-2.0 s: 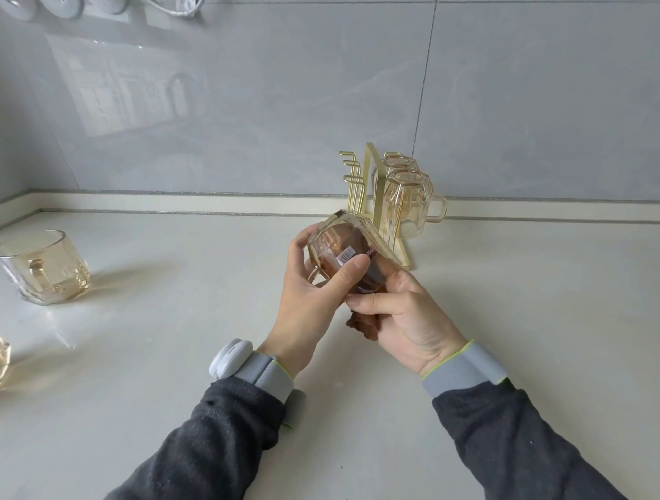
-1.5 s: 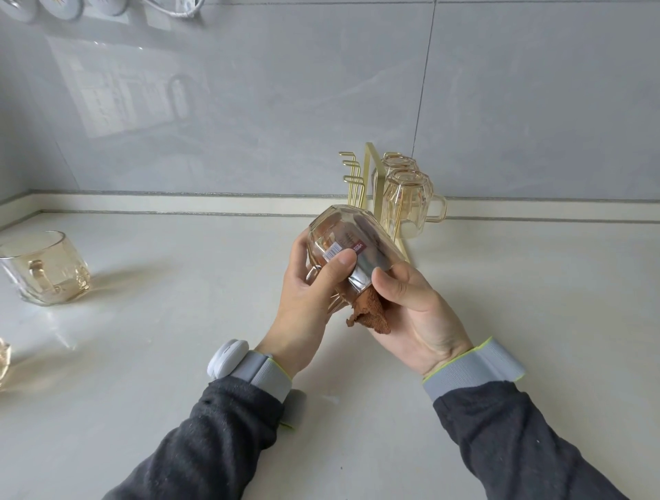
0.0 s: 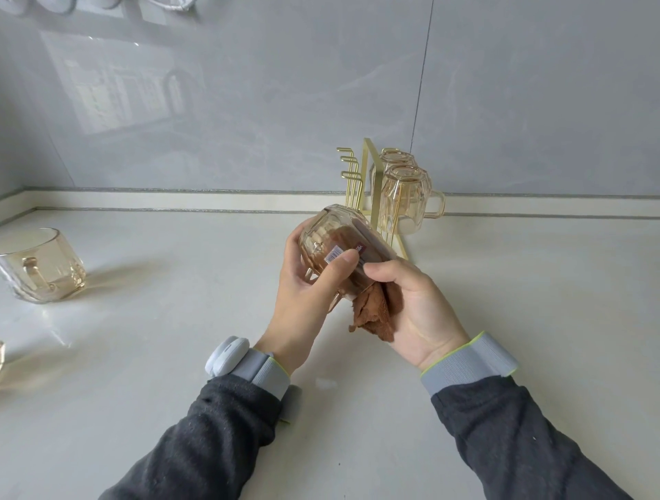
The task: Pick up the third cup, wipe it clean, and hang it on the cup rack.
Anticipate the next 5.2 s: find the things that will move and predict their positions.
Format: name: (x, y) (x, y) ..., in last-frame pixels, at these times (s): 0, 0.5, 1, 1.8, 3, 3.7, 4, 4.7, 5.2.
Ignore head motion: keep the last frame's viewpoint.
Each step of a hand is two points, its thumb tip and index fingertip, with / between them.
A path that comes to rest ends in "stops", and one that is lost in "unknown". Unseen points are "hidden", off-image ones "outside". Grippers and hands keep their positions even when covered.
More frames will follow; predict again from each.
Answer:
amber glass cup with handle: (344, 247) (344, 250) (332, 245) (347, 250) (347, 244) (334, 240) (350, 245) (348, 247) (330, 241)
left hand: (359, 256)/(333, 224) (358, 252)/(331, 230) (353, 249)/(317, 217) (354, 248)/(335, 230) (350, 253)/(336, 226) (341, 249)/(317, 219) (350, 258)/(331, 223) (341, 254)/(339, 233) (336, 245)/(312, 220)
right hand: (362, 270)/(342, 231) (362, 253)/(337, 227) (358, 255)/(341, 237) (340, 278)/(329, 235) (360, 253)/(337, 225) (354, 258)/(343, 236) (362, 272)/(341, 224) (353, 256)/(335, 225) (354, 261)/(339, 243)

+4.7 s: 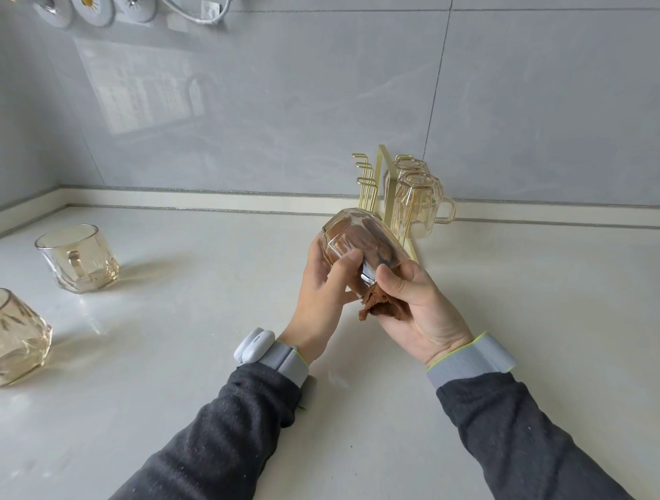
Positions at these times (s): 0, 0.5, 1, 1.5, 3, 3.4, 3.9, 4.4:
amber glass cup with handle: (363, 249) (346, 243) (361, 246) (359, 252) (347, 243) (351, 245) (363, 250) (355, 248)
left hand: (357, 255)/(354, 236) (352, 247)/(329, 223) (356, 257)/(352, 230) (361, 247)/(359, 247) (355, 245)/(329, 224) (352, 249)/(350, 238) (364, 254)/(361, 240) (358, 248)/(352, 238)
right hand: (369, 258)/(352, 229) (369, 262)/(354, 245) (368, 277)/(353, 233) (351, 292)/(340, 250) (366, 263)/(357, 252) (365, 256)/(352, 246) (376, 266)/(351, 236) (369, 256)/(351, 233)

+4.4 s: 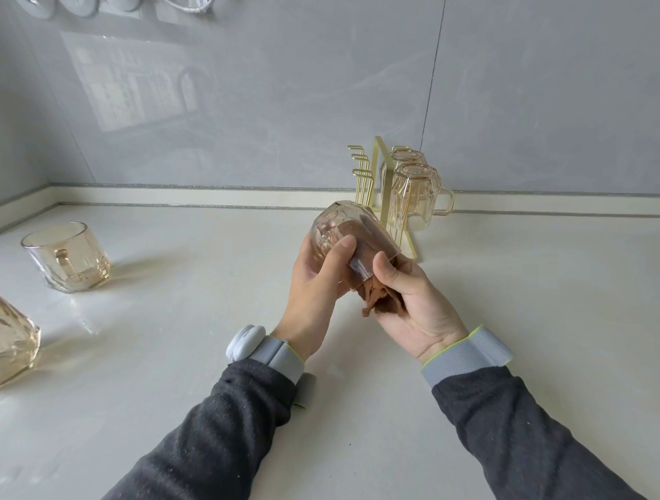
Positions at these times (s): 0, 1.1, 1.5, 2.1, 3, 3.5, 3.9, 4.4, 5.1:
left hand: (355, 242)/(348, 231) (357, 242)/(351, 231) (366, 246)/(358, 246) (368, 256)/(365, 246) (353, 248)/(344, 236) (354, 249)/(349, 236) (359, 255)/(356, 244) (354, 254)/(347, 237) (350, 252)/(342, 232)
right hand: (365, 249)/(347, 226) (355, 266)/(350, 229) (348, 280)/(337, 243) (365, 261)/(352, 218) (364, 260)/(361, 246) (360, 257)/(349, 239) (364, 262)/(348, 222) (362, 255)/(344, 228) (362, 265)/(349, 236)

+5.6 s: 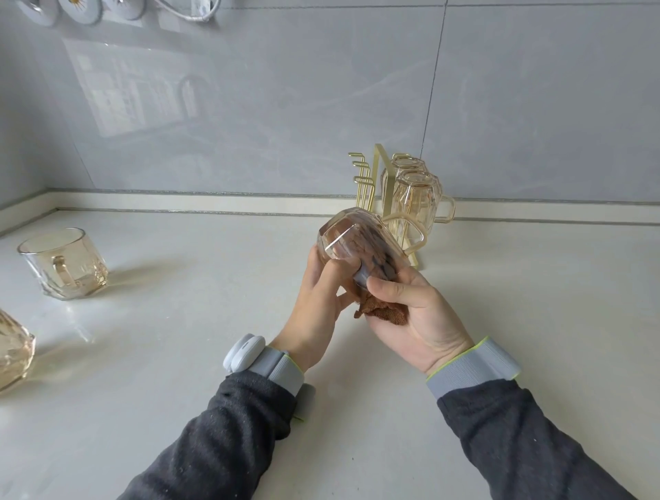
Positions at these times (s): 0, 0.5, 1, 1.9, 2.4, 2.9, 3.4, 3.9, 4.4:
amber glass cup with handle: (359, 248) (353, 254) (358, 254) (339, 246) (357, 253) (354, 255) (324, 248) (318, 248) (325, 252)
brown cloth: (379, 290) (372, 294) (379, 292) (380, 295) (381, 291) (377, 293) (380, 289) (390, 280) (373, 258)
left hand: (357, 267)/(357, 247) (365, 258)/(355, 247) (359, 263)/(358, 244) (350, 255)/(324, 225) (360, 266)/(351, 244) (356, 263)/(356, 246) (339, 248)/(303, 230) (343, 253)/(298, 233) (358, 264)/(305, 232)
right hand: (362, 281)/(347, 233) (347, 295)/(336, 244) (369, 268)/(344, 232) (368, 266)/(349, 252) (377, 278)/(346, 238) (372, 262)/(343, 235) (379, 257)/(355, 253) (394, 255)/(380, 254) (377, 272)/(372, 242)

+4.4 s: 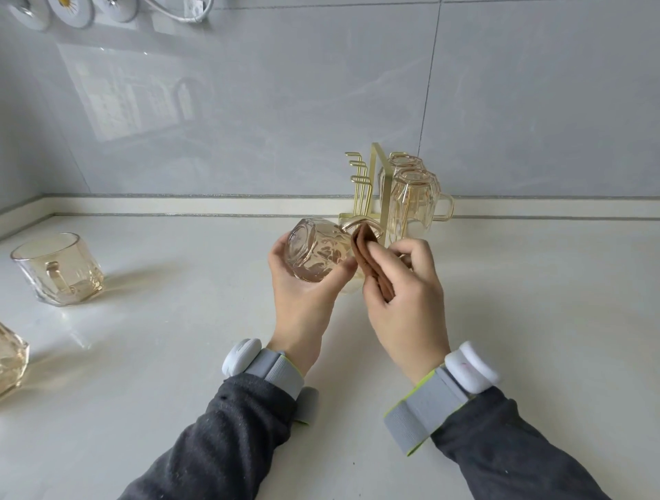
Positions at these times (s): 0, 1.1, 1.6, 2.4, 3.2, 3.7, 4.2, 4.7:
brown cloth: (371, 258) (365, 262) (361, 265) (366, 277) (385, 250) (376, 272) stops
left hand: (356, 264)/(303, 233) (357, 280)/(310, 233) (344, 269)/(298, 230) (341, 266)/(286, 237) (349, 271)/(306, 216) (357, 278)/(320, 216) (357, 278)/(324, 220) (344, 253)/(311, 227)
right hand: (376, 272)/(371, 242) (376, 278)/(353, 249) (364, 282)/(347, 239) (360, 273)/(351, 255) (389, 254)/(384, 236) (373, 256)/(367, 240) (383, 254)/(377, 238) (383, 252)/(381, 234)

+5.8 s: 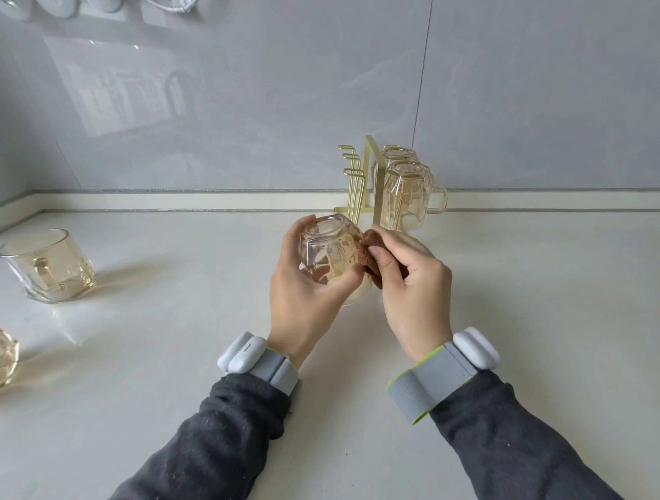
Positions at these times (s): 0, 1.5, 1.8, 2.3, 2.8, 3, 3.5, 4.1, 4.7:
amber glass cup with handle: (333, 255) (296, 246) (310, 244) (329, 254) (333, 258) (344, 263) (328, 258) (321, 254) (340, 264)
brown cloth: (373, 258) (358, 273) (383, 283) (411, 249) (380, 243) (383, 229) (347, 237) (342, 239) (363, 235)
left hand: (359, 261)/(320, 216) (296, 230)/(287, 243) (301, 233)/(302, 240) (313, 240)/(333, 243) (317, 244)/(343, 246) (328, 249)/(349, 250) (313, 244)/(334, 251) (302, 242)/(332, 249) (324, 247)/(349, 254)
right hand: (381, 246)/(375, 226) (368, 245)/(355, 247) (426, 243)/(374, 250) (413, 237)/(411, 224) (378, 235)/(367, 226) (389, 237)/(377, 213) (360, 266)/(341, 227) (357, 273)/(336, 232) (366, 246)/(354, 216)

